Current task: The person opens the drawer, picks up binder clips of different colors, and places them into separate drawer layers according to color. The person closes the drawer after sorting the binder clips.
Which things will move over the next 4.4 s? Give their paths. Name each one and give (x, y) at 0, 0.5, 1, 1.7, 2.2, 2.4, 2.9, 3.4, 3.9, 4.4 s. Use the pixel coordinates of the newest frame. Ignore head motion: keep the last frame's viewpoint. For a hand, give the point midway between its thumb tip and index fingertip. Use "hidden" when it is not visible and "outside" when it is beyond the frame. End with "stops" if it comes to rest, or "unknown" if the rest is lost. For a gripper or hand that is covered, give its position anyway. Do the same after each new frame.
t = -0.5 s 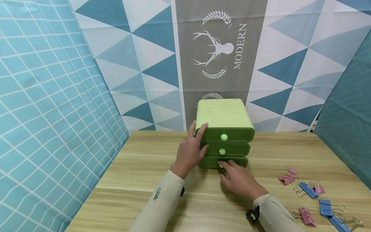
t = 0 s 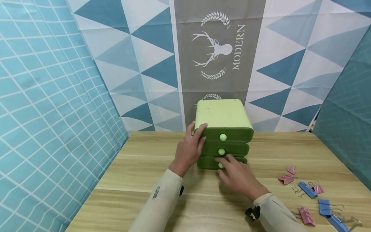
green middle drawer: (223, 150) (223, 148) (223, 149) (223, 153) (224, 157) (224, 159) (224, 163) (224, 166) stops
right hand: (215, 167) (215, 158) (215, 157) (216, 163) (216, 171) (216, 174) (216, 184) (217, 193) (216, 196) (216, 199)

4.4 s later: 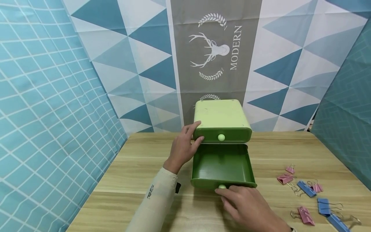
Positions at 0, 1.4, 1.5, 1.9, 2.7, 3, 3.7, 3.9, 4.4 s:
right hand: (215, 200) (249, 205) (253, 205) (268, 203) (286, 205) (288, 208) (291, 213) (294, 211) (299, 216)

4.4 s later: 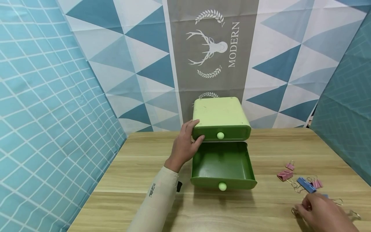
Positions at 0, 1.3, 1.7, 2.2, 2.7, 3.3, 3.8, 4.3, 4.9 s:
pink binder clip: hidden (297, 205) (291, 199) (282, 189) (275, 182) (269, 175) (264, 170) (258, 166) (240, 161)
right hand: (299, 213) (297, 205) (293, 197) (285, 187) (278, 180) (272, 172) (267, 168) (261, 163) (242, 158)

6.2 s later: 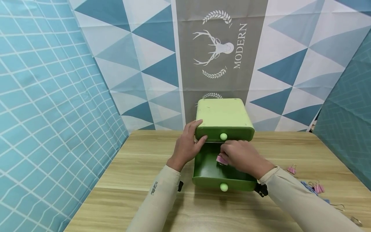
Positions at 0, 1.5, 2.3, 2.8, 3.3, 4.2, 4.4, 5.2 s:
pink binder clip: (223, 160) (213, 163) (215, 171) stops
right hand: (221, 158) (216, 162) (235, 162) (250, 163) (262, 170) (276, 177) (281, 177) (289, 179)

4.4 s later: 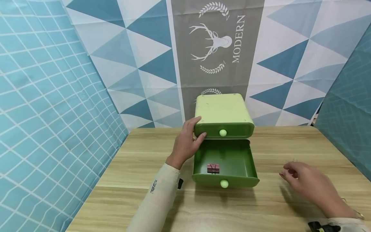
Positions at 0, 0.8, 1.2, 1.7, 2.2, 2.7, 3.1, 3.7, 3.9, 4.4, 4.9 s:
pink binder clip: (286, 173) (286, 173) (287, 174) (287, 174) (287, 174) (287, 173) (285, 170) (277, 166) (273, 165) (268, 162) (262, 157)
right hand: (282, 173) (289, 175) (293, 175) (294, 177) (293, 175) (291, 171) (288, 169) (280, 163) (277, 161) (272, 158) (265, 152)

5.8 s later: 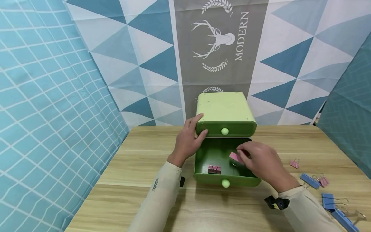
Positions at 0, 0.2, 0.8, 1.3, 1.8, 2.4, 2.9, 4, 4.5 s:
pink binder clip: (237, 159) (235, 161) (235, 164) (234, 166) (236, 170) stops
right hand: (236, 154) (233, 156) (233, 160) (233, 161) (246, 158) (268, 163) (279, 165) (298, 166) (293, 162)

